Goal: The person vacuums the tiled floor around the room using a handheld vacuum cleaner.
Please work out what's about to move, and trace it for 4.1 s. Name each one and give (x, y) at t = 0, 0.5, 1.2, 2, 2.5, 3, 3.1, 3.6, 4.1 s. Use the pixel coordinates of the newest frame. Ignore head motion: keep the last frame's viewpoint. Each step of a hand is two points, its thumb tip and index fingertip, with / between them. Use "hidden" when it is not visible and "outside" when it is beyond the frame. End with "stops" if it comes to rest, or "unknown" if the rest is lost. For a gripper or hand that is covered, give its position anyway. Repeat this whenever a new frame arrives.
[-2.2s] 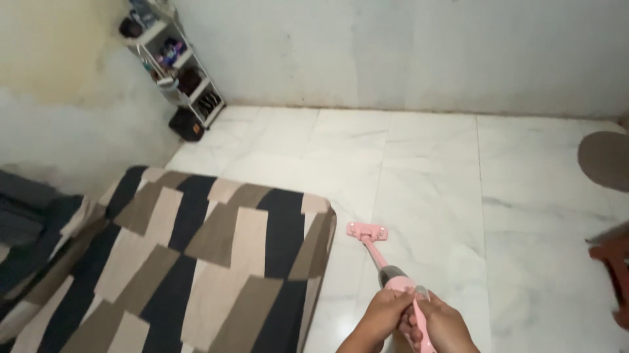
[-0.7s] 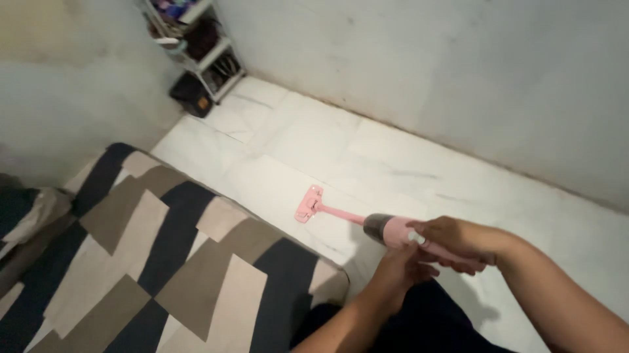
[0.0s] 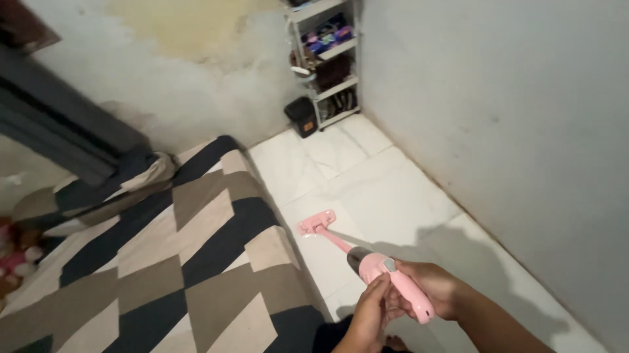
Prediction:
pink stick vacuum cleaner: (362, 261) (287, 182) (240, 96) (239, 89) (293, 148) (341, 172) (341, 163) (346, 116) (334, 54)
left hand: (384, 275)/(400, 282) (298, 189)/(313, 189) (248, 95)/(260, 98) (250, 83)/(262, 92) (305, 139)/(321, 156) (353, 161)/(368, 175) (354, 161)/(366, 174) (365, 129)/(371, 131) (348, 52)/(350, 59)
right hand: (393, 257)/(382, 282) (310, 177)/(302, 195) (255, 91)/(252, 109) (255, 82)/(251, 94) (329, 153)/(324, 171) (374, 172)/(377, 183) (370, 158)/(369, 168) (369, 121)/(368, 124) (355, 66)/(352, 72)

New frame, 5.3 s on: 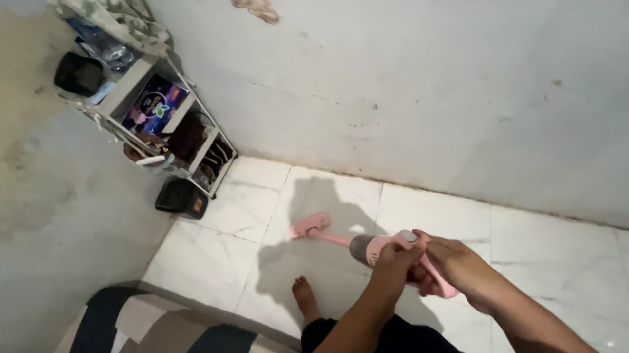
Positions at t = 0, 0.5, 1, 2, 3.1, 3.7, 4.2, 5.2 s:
pink stick vacuum cleaner: (365, 249) (350, 256) (290, 220) (390, 334) (602, 250) outside outside outside
left hand: (419, 242)/(417, 265) (374, 251)/(385, 273) (320, 243)/(323, 255) outside (596, 255)/(580, 263) outside outside outside
right hand: (421, 235)/(409, 253) (380, 269)/(359, 266) (315, 253)/(320, 241) outside (614, 265)/(592, 246) outside outside outside

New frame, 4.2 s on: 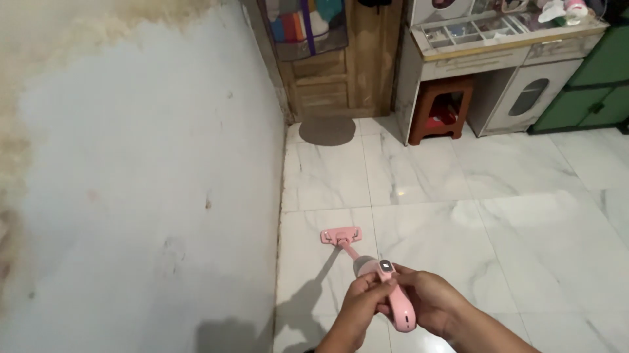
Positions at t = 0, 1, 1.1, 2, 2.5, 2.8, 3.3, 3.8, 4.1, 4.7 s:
pink stick vacuum cleaner: (367, 266) (322, 93) (326, 81) (324, 39) (299, 45) (317, 39) (383, 26) (464, 14) (510, 5) outside
left hand: (390, 280)/(396, 280) (331, 100)/(336, 105) (334, 89)/(339, 92) (327, 45)/(332, 49) (284, 51)/(288, 60) (306, 49)/(309, 53) (373, 34)/(376, 38) (477, 6)/(464, 24) (521, 2)/(510, 17) outside
right hand: (393, 276)/(374, 271) (335, 97)/(329, 99) (339, 83)/(332, 87) (332, 44)/(330, 49) (289, 48)/(292, 52) (308, 38)/(313, 44) (377, 24)/(379, 29) (467, 12)/(464, 16) (514, 3)/(511, 8) outside

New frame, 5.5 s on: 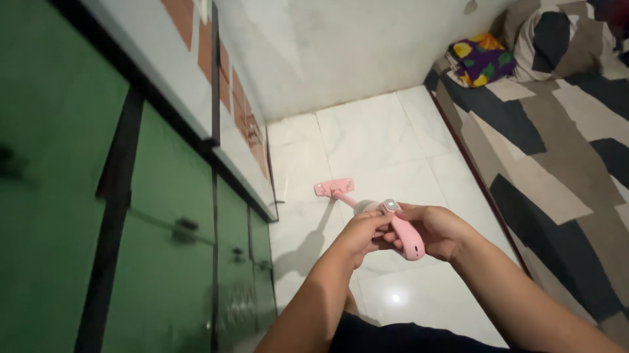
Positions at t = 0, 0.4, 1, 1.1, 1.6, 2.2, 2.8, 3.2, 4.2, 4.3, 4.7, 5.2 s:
pink stick vacuum cleaner: (366, 209) (359, 135) (349, 57) (348, 50) (367, 61) (371, 115) (384, 44) (417, 24) (353, 38) (359, 38) (366, 40) (409, 7)
left hand: (388, 212)/(398, 219) (377, 140)/(385, 148) (362, 58)/(370, 65) (360, 53)/(368, 61) (381, 68)/(391, 76) (384, 132)/(384, 143) (385, 53)/(387, 68) (410, 35)/(412, 47) (331, 53)/(326, 60) (338, 56)/(331, 62) (344, 52)/(336, 59) (396, 12)/(386, 8)
right hand: (399, 210)/(381, 212) (384, 136)/(369, 139) (367, 49)/(357, 55) (365, 43)/(355, 49) (387, 62)/(376, 69) (389, 123)/(383, 130) (389, 39)/(381, 45) (414, 22)/(413, 28) (328, 33)/(338, 50) (333, 34)/(343, 51) (341, 37)/(347, 54) outside/(396, 13)

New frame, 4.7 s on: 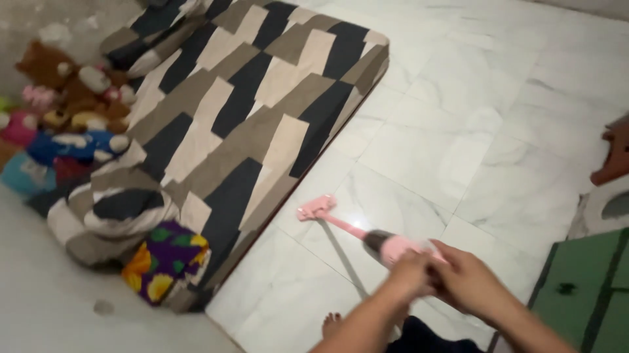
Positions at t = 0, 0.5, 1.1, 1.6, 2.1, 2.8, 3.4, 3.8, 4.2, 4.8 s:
pink stick vacuum cleaner: (380, 245) (323, 212) (369, 110) (387, 31) outside outside outside outside outside outside
left hand: (426, 253)/(433, 263) (339, 221)/(342, 239) (388, 118)/(389, 131) (399, 48)/(408, 45) outside outside outside outside outside outside
right hand: (430, 257)/(426, 245) (328, 236)/(336, 225) (391, 126)/(384, 127) (409, 44)/(400, 51) outside outside outside outside outside outside

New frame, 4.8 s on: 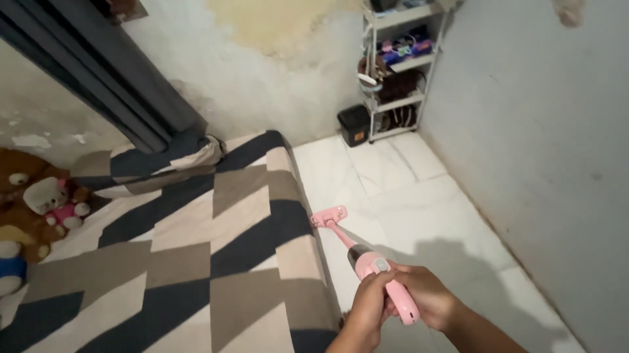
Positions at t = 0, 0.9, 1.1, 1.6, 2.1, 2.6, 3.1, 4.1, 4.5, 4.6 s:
pink stick vacuum cleaner: (361, 258) (312, 98) (317, 79) (321, 76) (353, 129) (366, 104) (369, 53) (345, 93) (331, 146) (340, 157)
left hand: (387, 272)/(396, 282) (327, 103)/(334, 108) (333, 83)/(339, 86) (336, 82)/(340, 84) (369, 133)/(375, 139) (369, 112)/(373, 120) (380, 52)/(384, 59) (335, 97)/(333, 107) (308, 151)/(302, 159) (319, 162)/(315, 172)
right hand: (390, 269)/(377, 277) (329, 98)/(324, 105) (335, 80)/(330, 87) (339, 81)/(338, 83) (373, 140)/(381, 144) (371, 120)/(371, 122) (385, 66)/(391, 72) (332, 118)/(342, 133) (304, 157)/(314, 177) (313, 166)/(325, 184)

